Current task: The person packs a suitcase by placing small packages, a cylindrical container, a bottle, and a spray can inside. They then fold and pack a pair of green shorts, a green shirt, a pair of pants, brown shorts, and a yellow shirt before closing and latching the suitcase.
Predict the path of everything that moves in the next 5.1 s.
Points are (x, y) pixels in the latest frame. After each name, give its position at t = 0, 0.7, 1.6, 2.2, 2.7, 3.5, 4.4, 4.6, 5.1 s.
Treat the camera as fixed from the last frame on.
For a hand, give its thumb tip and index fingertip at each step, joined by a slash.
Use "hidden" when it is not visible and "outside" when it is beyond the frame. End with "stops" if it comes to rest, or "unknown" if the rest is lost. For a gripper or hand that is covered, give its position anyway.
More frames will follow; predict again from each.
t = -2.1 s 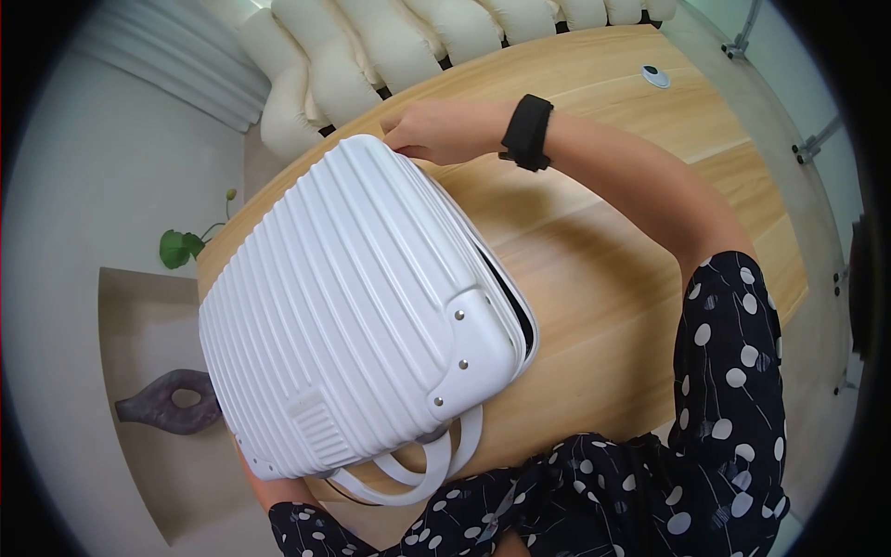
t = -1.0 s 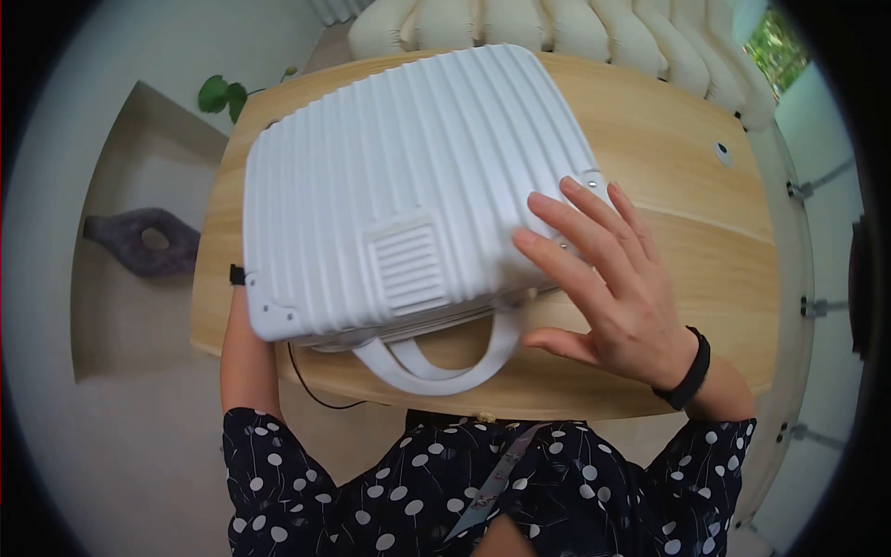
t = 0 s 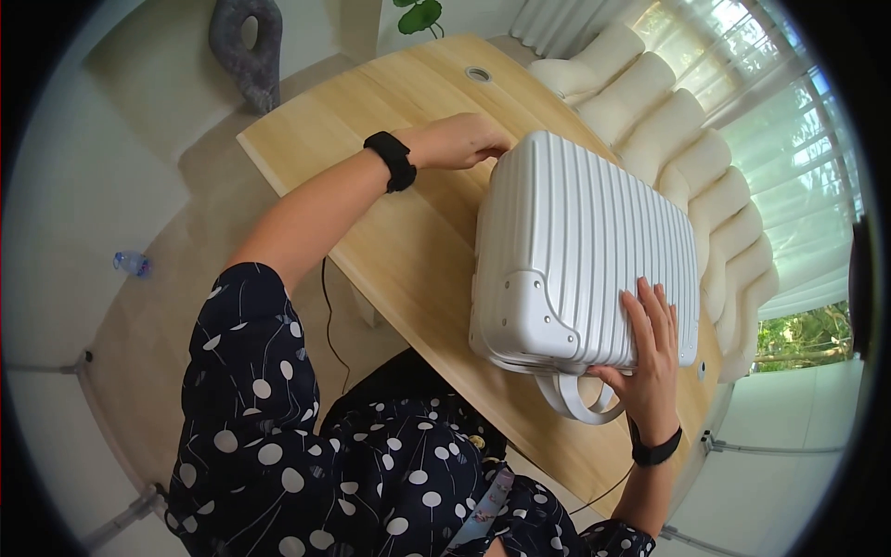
white ribbed hard-shell suitcase: (585, 256) (560, 270) (555, 255) (574, 252) (581, 241) (606, 247) (549, 174) (557, 173) (550, 171)
left hand: (496, 154)/(510, 155) (471, 187)/(473, 201) (462, 203)/(467, 210) (493, 176)/(492, 191) (498, 168)/(491, 183) (523, 281)/(517, 280) (395, 118)/(409, 111) (397, 133)/(405, 134) (401, 145)/(409, 145)
right hand: (584, 371)/(627, 297) (612, 340)/(619, 243) (546, 273)/(505, 201) (577, 281)/(547, 177) (599, 270)/(566, 166) (681, 315)/(698, 269) (641, 272)/(646, 238) (642, 244)/(647, 209) (633, 257)/(622, 244)

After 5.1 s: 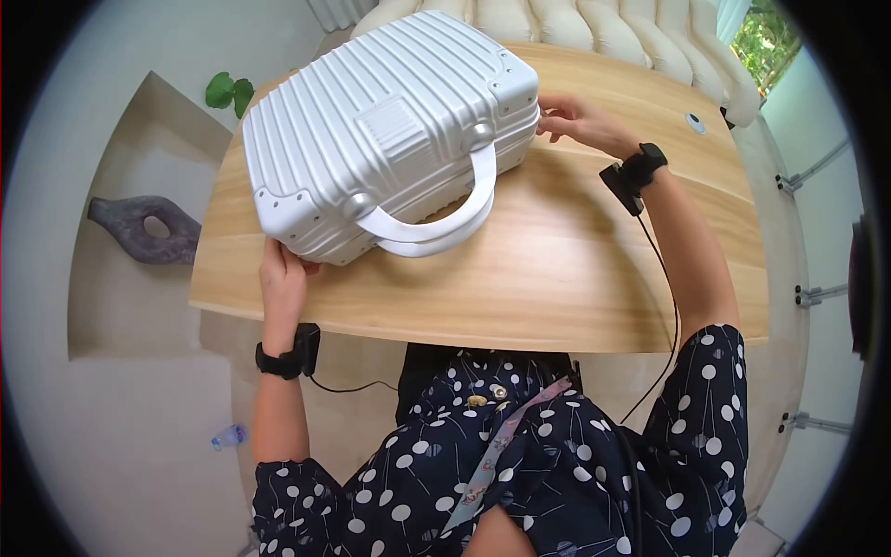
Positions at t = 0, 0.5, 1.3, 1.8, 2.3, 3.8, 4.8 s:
white ribbed hard-shell suitcase: (390, 136) (402, 137) (426, 133) (464, 123) (468, 130) (493, 137) (454, 134)
left hand: (283, 239)/(293, 227) (290, 239)/(294, 232) (336, 196)/(326, 145) (352, 187)/(342, 133) (450, 179)/(461, 89) (508, 203)/(495, 207) (338, 183)/(344, 158)
right hand: (536, 117)/(521, 115) (572, 135)/(567, 138) (587, 139)/(582, 135) (607, 218)/(605, 208) (621, 183)/(616, 176) (622, 199)/(619, 198) (469, 240)/(472, 208)

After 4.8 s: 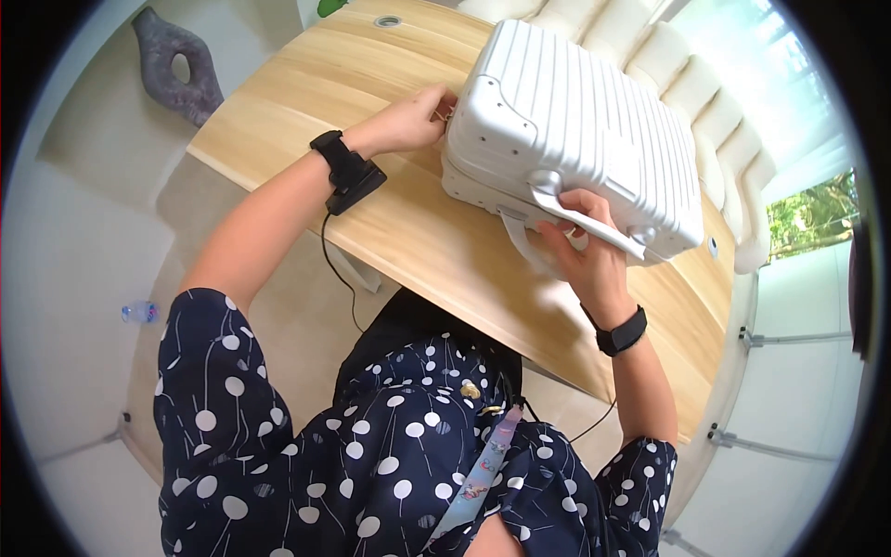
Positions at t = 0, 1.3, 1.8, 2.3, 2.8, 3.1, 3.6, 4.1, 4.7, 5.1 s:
white ribbed hard-shell suitcase: (571, 145) (576, 140) (584, 156) (583, 162) (600, 159) (615, 138) (655, 185) (650, 163) (624, 159) (622, 170)
left hand: (439, 120)/(453, 104) (511, 215)/(508, 209) (549, 234)/(540, 233) (554, 255)/(561, 241) (519, 236)/(534, 229) (500, 138)/(519, 129) (553, 97)/(556, 37) (561, 89)/(571, 37) (478, 69)/(482, 84) (458, 69)/(479, 88)
right hand: (544, 227)/(561, 205) (552, 206)/(559, 168) (599, 265)/(600, 247) (572, 282)/(598, 263) (574, 248)/(586, 235) (622, 167)/(640, 152) (707, 88)/(709, 95) (696, 82)/(701, 85) (676, 74)/(678, 72) (686, 103)/(695, 95)

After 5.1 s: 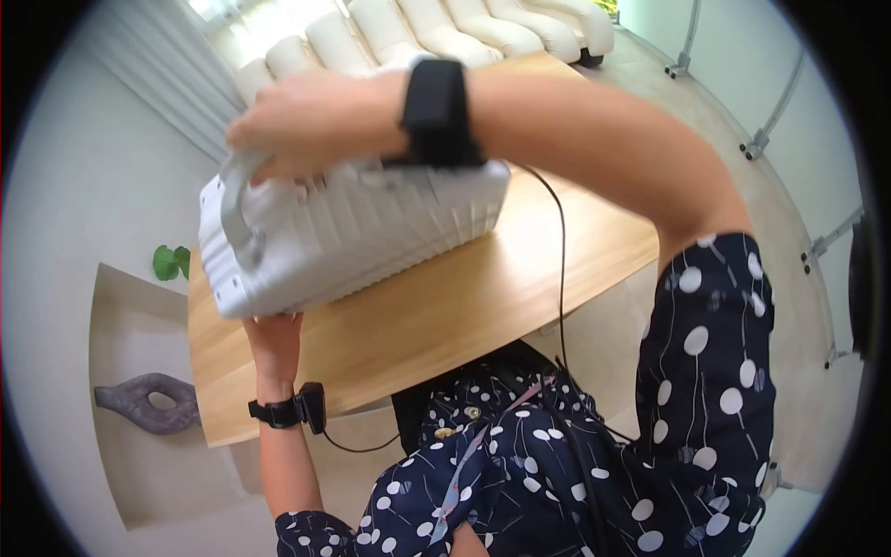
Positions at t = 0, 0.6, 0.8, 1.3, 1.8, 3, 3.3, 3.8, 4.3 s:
white ribbed hard-shell suitcase: (351, 209) (355, 215) (351, 208) (311, 204) (317, 201) (311, 200) (298, 221) (289, 219) (313, 209)
left hand: (233, 303)/(263, 275) (251, 317)/(273, 290) (255, 305)/(279, 280) (229, 295)/(260, 270) (197, 255)/(192, 232) (305, 232)/(301, 213) (328, 292)/(316, 263) (382, 303)/(355, 299) (380, 318)/(346, 319)
right hand: (259, 178)/(263, 150) (375, 315)/(383, 306) (425, 294)/(429, 291) (420, 295)/(409, 302) (398, 299)/(387, 296) (364, 324)/(362, 290) (336, 264)/(337, 250) (343, 156)/(348, 110) (357, 216)/(360, 183)

